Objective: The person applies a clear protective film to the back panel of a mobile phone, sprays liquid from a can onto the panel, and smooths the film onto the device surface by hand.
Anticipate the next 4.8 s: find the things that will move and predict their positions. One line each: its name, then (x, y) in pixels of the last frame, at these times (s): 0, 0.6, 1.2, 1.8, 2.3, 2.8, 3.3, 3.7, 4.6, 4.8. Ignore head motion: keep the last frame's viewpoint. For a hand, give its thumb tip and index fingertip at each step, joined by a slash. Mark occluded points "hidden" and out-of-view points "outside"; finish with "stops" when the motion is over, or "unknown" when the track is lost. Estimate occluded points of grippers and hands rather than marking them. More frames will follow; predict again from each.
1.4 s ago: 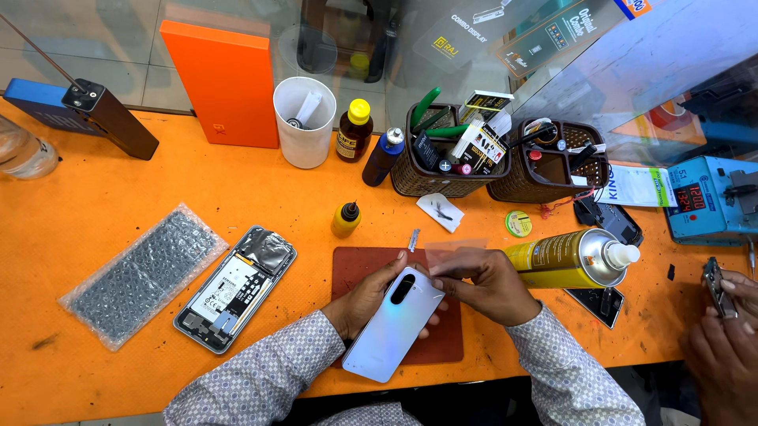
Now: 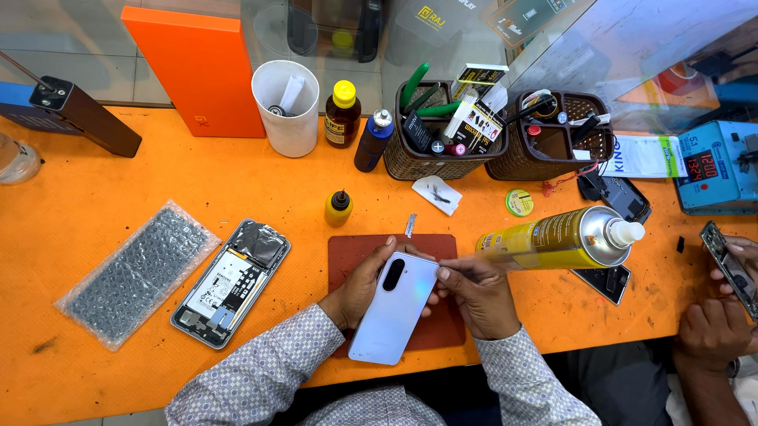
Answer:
clear plastic film sheet: (456, 264) (458, 265) (447, 247) (437, 252) (442, 253) (433, 252) (427, 238) (422, 241) (399, 247) (395, 232)
left hand: (388, 235)/(430, 262) (392, 236)/(429, 264) (400, 243)/(434, 273) (403, 246)/(440, 284) (403, 248)/(439, 283) (401, 249)/(438, 282) (401, 250)/(438, 283) (403, 252)/(437, 284) (400, 247)/(436, 275) (396, 244)/(434, 274)
right hand: (444, 272)/(441, 265) (444, 273)/(441, 269) (438, 276)/(434, 269) (433, 277)/(429, 271) (432, 277)/(427, 269) (428, 276)/(424, 271) (422, 271)/(418, 266) (417, 267)/(412, 261) stops

